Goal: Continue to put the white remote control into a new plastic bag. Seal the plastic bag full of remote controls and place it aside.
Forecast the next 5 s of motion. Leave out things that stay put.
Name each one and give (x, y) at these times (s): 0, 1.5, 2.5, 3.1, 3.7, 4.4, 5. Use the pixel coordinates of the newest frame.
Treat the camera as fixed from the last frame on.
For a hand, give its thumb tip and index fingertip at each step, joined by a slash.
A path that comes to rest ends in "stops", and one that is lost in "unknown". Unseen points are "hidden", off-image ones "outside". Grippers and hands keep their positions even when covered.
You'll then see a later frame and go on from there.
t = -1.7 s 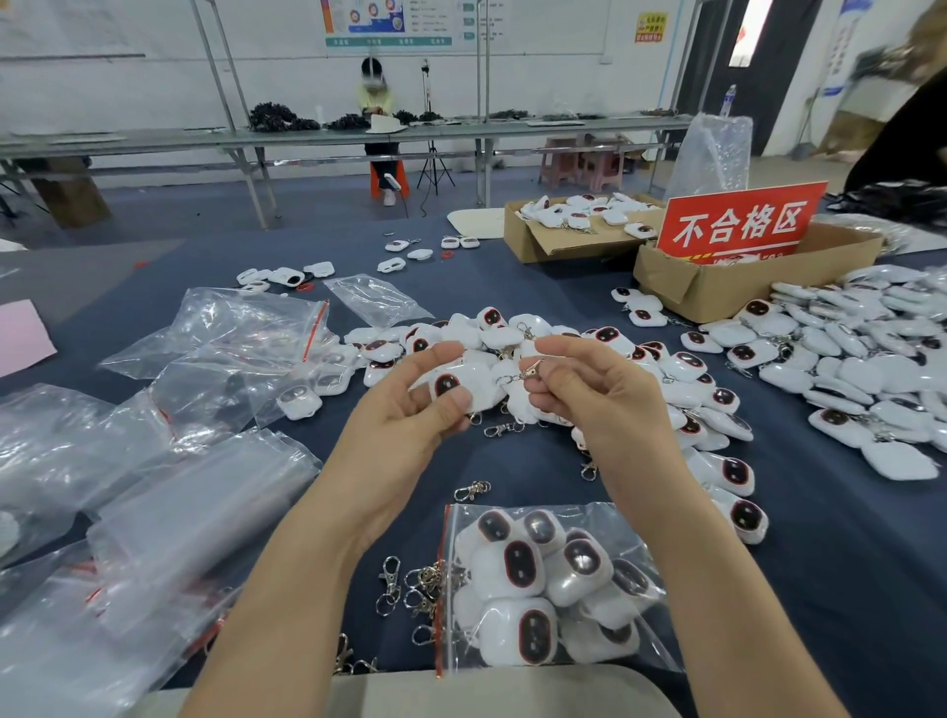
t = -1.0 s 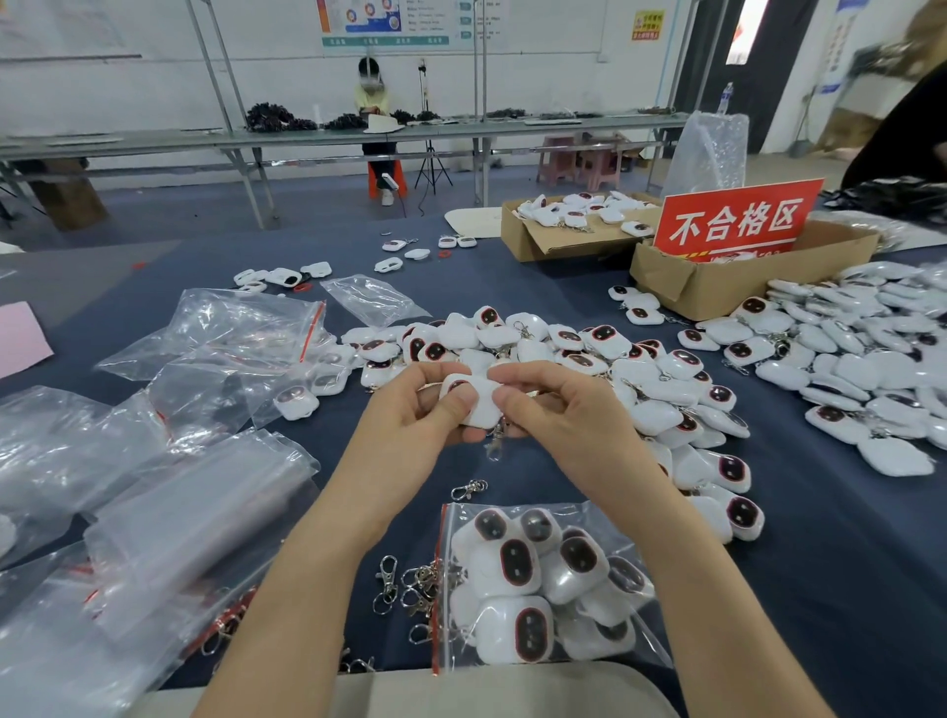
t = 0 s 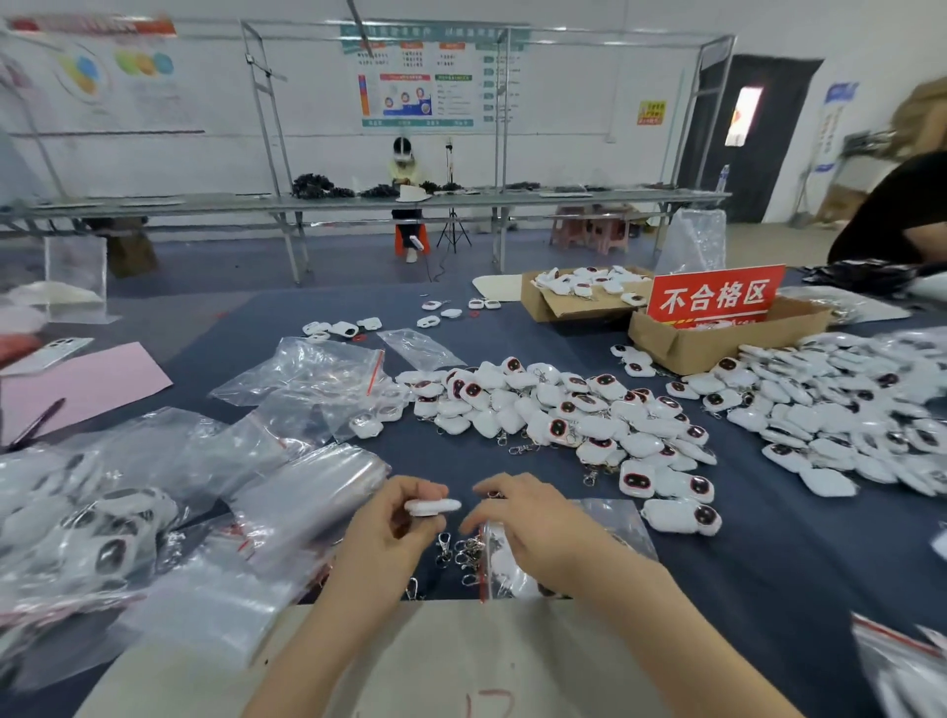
clear zip bag of white remote controls: (570, 548) (560, 561) (573, 552) (556, 494) (534, 494) (527, 519) (526, 507)
left hand: (438, 522)/(442, 504) (489, 538)/(500, 531) (504, 567)/(493, 593) (482, 455)/(488, 464) (436, 404)/(457, 417) (448, 437)/(459, 429) (468, 432)/(474, 429)
right hand: (519, 521)/(458, 525) (516, 500)/(494, 517) (503, 482)/(505, 492) (569, 399)/(560, 411) (577, 387)/(561, 401) (573, 419)/(556, 431) (530, 437)/(518, 445)

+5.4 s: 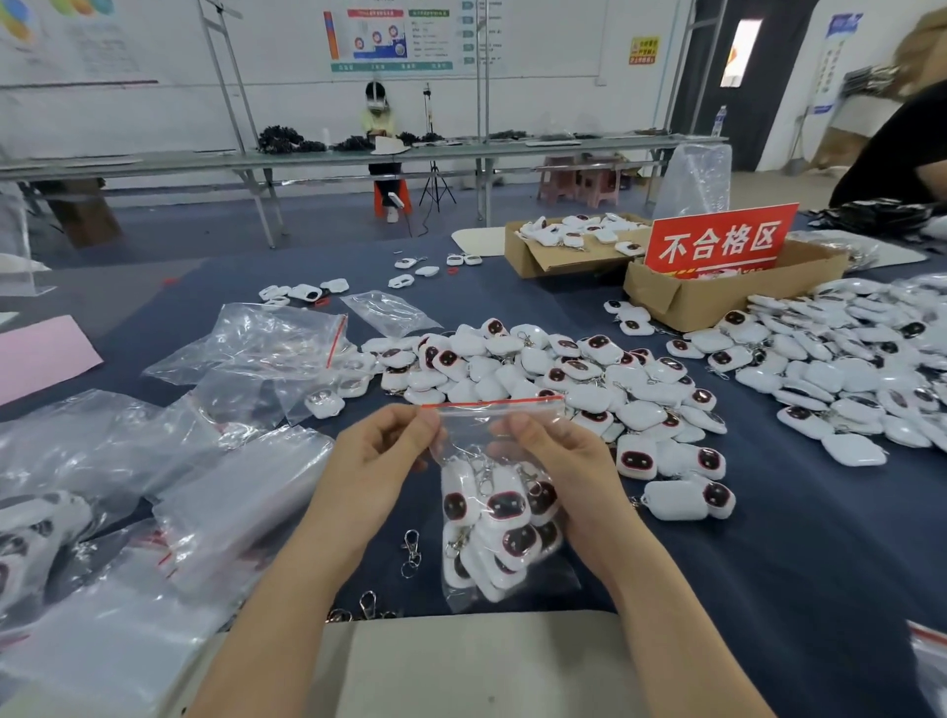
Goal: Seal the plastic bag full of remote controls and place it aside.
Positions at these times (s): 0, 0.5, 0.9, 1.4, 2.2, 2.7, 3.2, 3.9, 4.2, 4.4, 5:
clear zip bag of white remote controls: (500, 503) (502, 503) (501, 503) (500, 507) (495, 510) (493, 508) (490, 509) (489, 508) (483, 510) stops
left hand: (432, 415)/(446, 432) (443, 410)/(457, 425) (443, 411)/(459, 423) (452, 415)/(470, 424) (466, 419)/(476, 423) (468, 426)/(477, 442) (471, 425)/(475, 445) (477, 422)/(480, 435) (471, 423)/(476, 433) (478, 420)/(479, 428) (485, 423)/(486, 429)
right hand: (505, 418)/(493, 430) (515, 422)/(497, 431) (511, 419)/(494, 429) (507, 425)/(491, 432) (501, 425)/(485, 431) (501, 421)/(486, 428) (495, 423)/(483, 431) (500, 426)/(487, 430) (489, 433)/(482, 433) (483, 432)/(474, 429) (478, 441)/(462, 435)

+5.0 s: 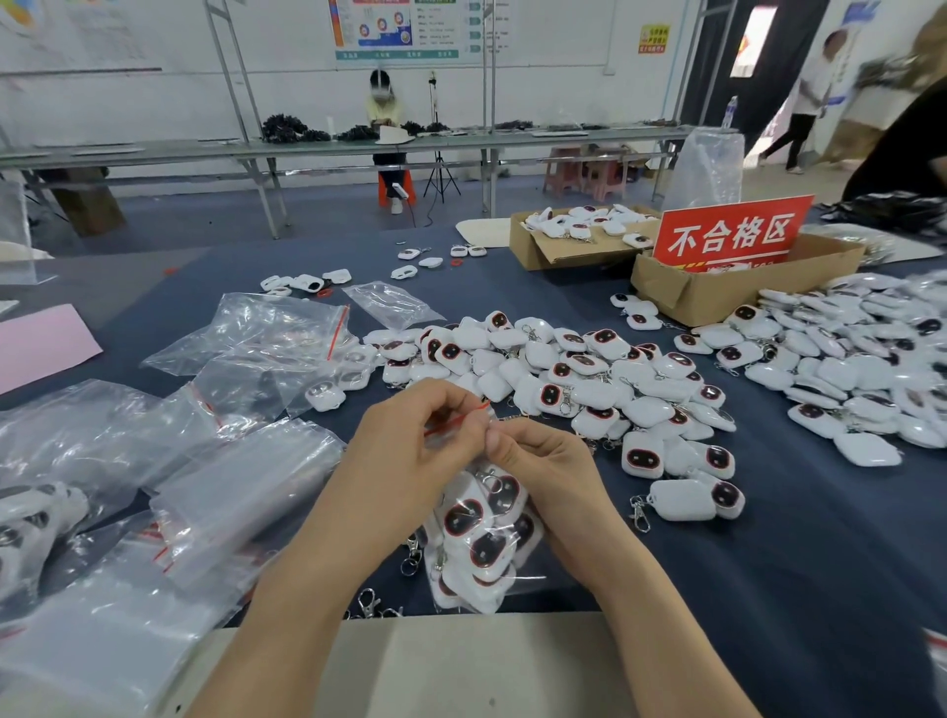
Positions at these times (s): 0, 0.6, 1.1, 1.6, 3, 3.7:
clear zip bag of white remote controls: (481, 512) (482, 511) (487, 515) (522, 513) (541, 607) (537, 617)
left hand: (488, 419)/(490, 424) (482, 414)/(482, 421) (479, 410)/(476, 421) (476, 469)/(466, 481) (520, 483)/(480, 540) (476, 679)/(346, 697)
right hand: (482, 437)/(465, 431) (486, 420)/(471, 423) (484, 399)/(475, 409) (545, 366)/(534, 379) (582, 364)/(549, 385) (594, 375)/(567, 396)

